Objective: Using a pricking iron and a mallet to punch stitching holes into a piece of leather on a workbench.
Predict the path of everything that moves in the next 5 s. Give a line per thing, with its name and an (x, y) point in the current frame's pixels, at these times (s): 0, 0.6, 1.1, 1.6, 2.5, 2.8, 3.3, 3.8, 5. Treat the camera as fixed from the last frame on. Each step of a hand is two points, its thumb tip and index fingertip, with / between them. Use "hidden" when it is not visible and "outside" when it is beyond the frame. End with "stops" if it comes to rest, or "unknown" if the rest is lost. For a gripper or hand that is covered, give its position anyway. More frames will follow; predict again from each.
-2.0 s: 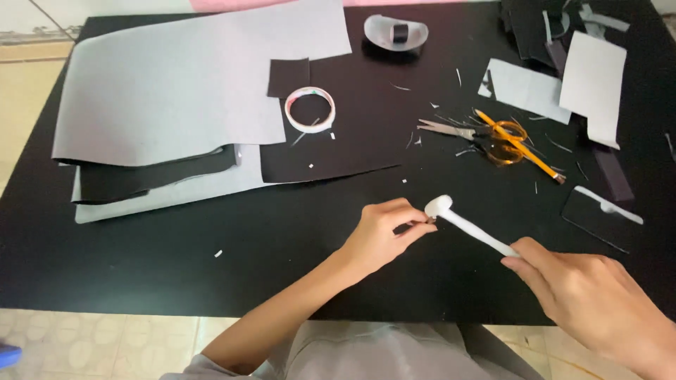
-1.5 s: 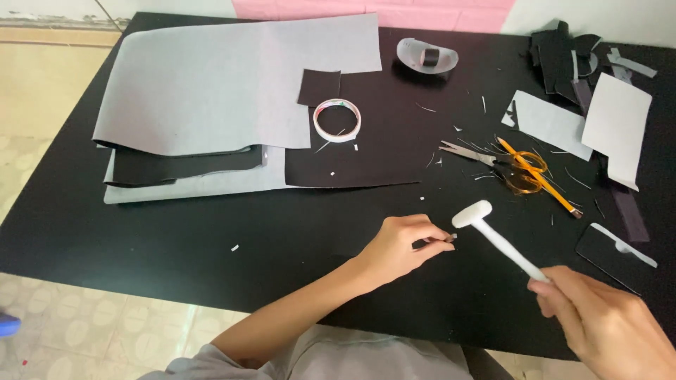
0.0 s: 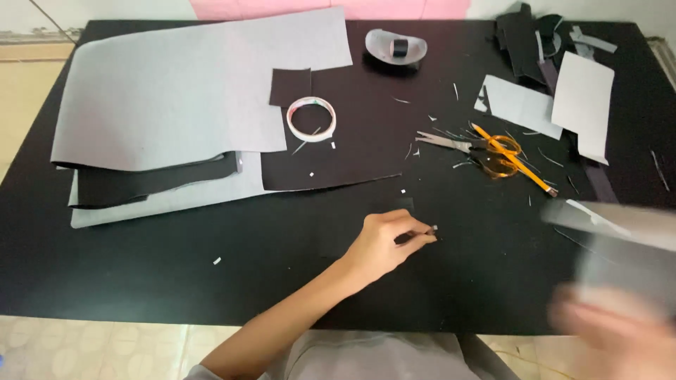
white mallet: (607, 259) (474, 250) (476, 254) (493, 246) (449, 196) stops
metal pricking iron: (431, 231) (429, 229) (428, 229) (425, 231) (429, 225) (437, 230) (474, 226) (473, 230) (440, 198)
black rectangular leather piece: (364, 220) (364, 220) (364, 220) (364, 220) (364, 220) (365, 222) (367, 223) (365, 235) (387, 249)
left hand: (432, 239)/(427, 230) (430, 238)/(428, 231) (431, 239)/(427, 232) (426, 236)/(424, 232) (423, 239)/(420, 229) (403, 254)/(406, 241) (397, 247)/(406, 239) (381, 255)/(393, 236) (404, 257)/(402, 230)
right hand: (575, 332)/(579, 327) (524, 306)/(519, 289) (562, 304)/(548, 302) (527, 292)/(516, 290) (422, 229)/(423, 223) (420, 239)/(419, 234) (447, 232)/(453, 231) (450, 233)/(454, 235) (422, 208)/(423, 204)

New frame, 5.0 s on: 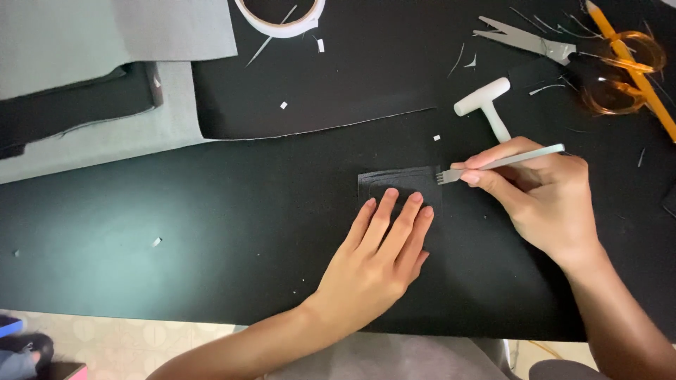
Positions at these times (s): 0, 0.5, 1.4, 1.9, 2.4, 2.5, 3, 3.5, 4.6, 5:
metal pricking iron: (501, 163) (501, 163) (500, 163) (497, 163) (501, 157) (501, 158) (500, 157) (500, 158) (487, 162) (484, 152)
left hand: (425, 246)/(429, 212) (425, 246)/(429, 212) (425, 246)/(429, 212) (425, 246)/(429, 212) (425, 246)/(429, 213) (425, 246)/(429, 212) (425, 246)/(428, 213) (425, 247)/(429, 212) (428, 246)/(434, 209) (440, 245)/(436, 195)

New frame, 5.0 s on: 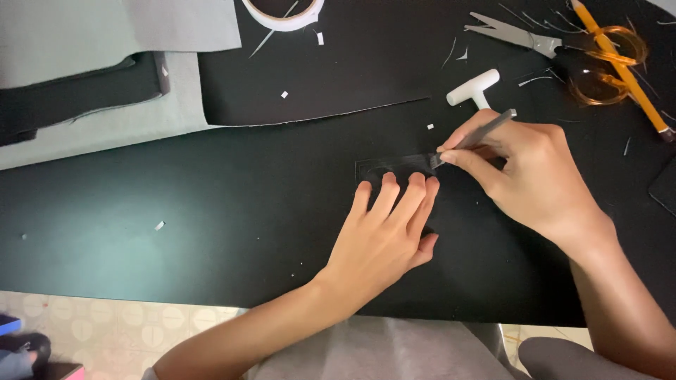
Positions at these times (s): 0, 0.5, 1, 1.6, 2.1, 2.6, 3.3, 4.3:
metal pricking iron: (473, 137) (478, 143) (484, 167) (513, 145) (490, 149) (490, 148) (489, 147) (476, 150)
left hand: (433, 230)/(429, 180) (430, 225)/(430, 178) (431, 229)/(431, 183) (434, 215)/(429, 169) (432, 231)/(429, 185) (427, 229)/(426, 185) (428, 228)/(426, 184) (423, 225)/(427, 184)
right hand: (447, 154)/(451, 156) (449, 155)/(450, 157) (452, 166)/(453, 162) (474, 145)/(476, 145) (458, 156)/(456, 154) (456, 152)/(454, 155) (453, 151)/(453, 151) (449, 156)/(453, 155)

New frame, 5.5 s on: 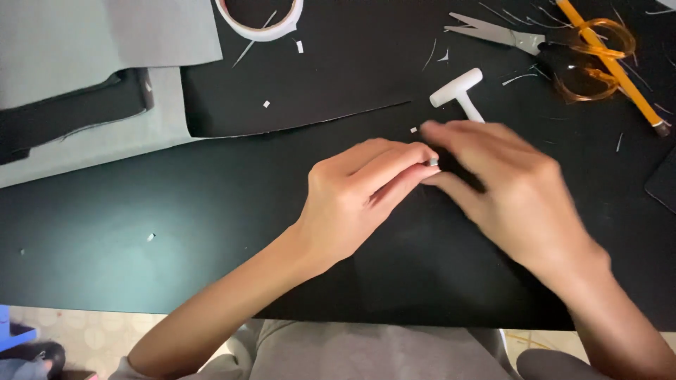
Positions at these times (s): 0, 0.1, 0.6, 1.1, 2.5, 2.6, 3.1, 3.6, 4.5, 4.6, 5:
metal pricking iron: (432, 164) (425, 164) (422, 164) (425, 145) (454, 152) (456, 152) (462, 141) (460, 144) (434, 157) stops
left hand: (429, 166)/(425, 160) (425, 167)/(422, 163) (423, 163)/(421, 161) (427, 148)/(422, 148) (394, 196)/(391, 185) (391, 200)/(393, 193) (381, 201)/(398, 188) (386, 202)/(399, 189) (407, 182)/(406, 144) (431, 167)/(427, 132) (437, 165)/(435, 155)
right hand: (431, 177)/(433, 136) (454, 184)/(462, 138) (413, 245)/(416, 209) (419, 238)/(415, 208) (438, 155)/(444, 151) (433, 159)/(439, 155) (439, 152)/(446, 151) (438, 152)/(442, 152) (426, 163)/(422, 163) (433, 162)/(432, 167) (470, 170)/(498, 117)

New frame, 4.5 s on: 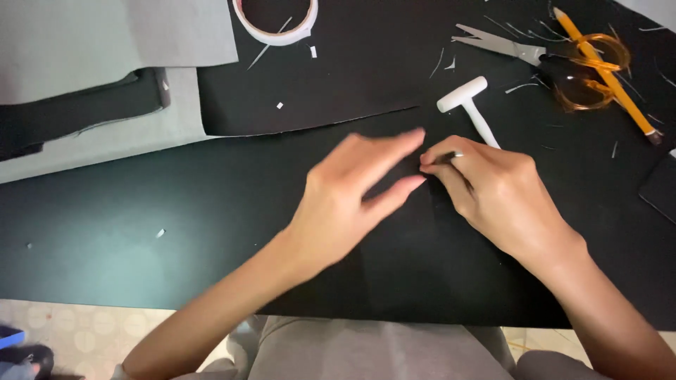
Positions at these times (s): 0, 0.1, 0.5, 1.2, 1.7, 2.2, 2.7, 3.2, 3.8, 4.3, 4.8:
white mallet: (487, 134) (487, 134) (487, 134) (505, 149) (518, 166) (537, 162) outside (612, 218) (597, 220) (512, 178) outside
left hand: (420, 181)/(421, 144) (444, 166)/(443, 132) (450, 165)/(449, 155) (445, 164)/(442, 156) (444, 166)/(443, 154) (445, 164)/(445, 154) (440, 163)/(442, 153) (442, 168)/(445, 157) stops
right hand: (437, 163)/(432, 164) (443, 163)/(442, 168) (478, 171)/(506, 122) (540, 186)/(545, 197) (554, 240)/(571, 237) (592, 241)/(595, 228) (659, 290)/(657, 288) (651, 304)/(596, 336) (618, 299)/(577, 322) (565, 246)/(571, 241) outside

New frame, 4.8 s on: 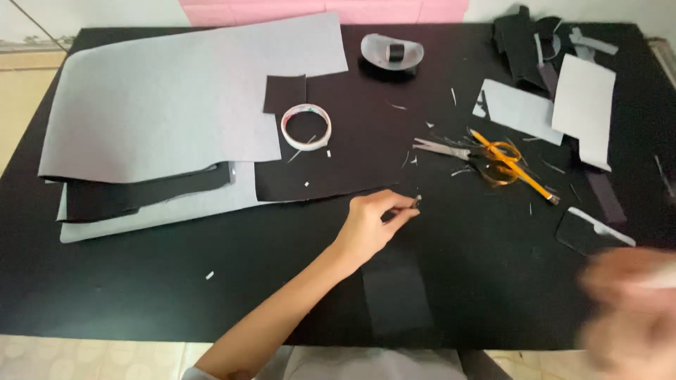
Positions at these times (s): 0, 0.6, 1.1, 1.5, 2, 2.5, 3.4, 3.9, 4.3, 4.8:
white mallet: (660, 277) (561, 227) (521, 207) (542, 185) (445, 183) stops
metal pricking iron: (415, 203) (418, 204) (417, 205) (416, 205) (417, 203) (416, 206) (452, 201) (441, 210) stops
left hand: (418, 214)/(417, 207) (418, 215)/(417, 208) (418, 215)/(417, 207) (418, 215)/(416, 209) (416, 213)/(417, 206) (414, 213)/(406, 215) (386, 234)/(396, 229) stops
right hand: (594, 274)/(576, 256) (525, 282)/(525, 263) (589, 264)/(592, 256) (532, 225)/(524, 237) (442, 216)/(452, 188) (408, 205)/(408, 204) (425, 213)/(432, 209) (419, 221)/(426, 216) stops

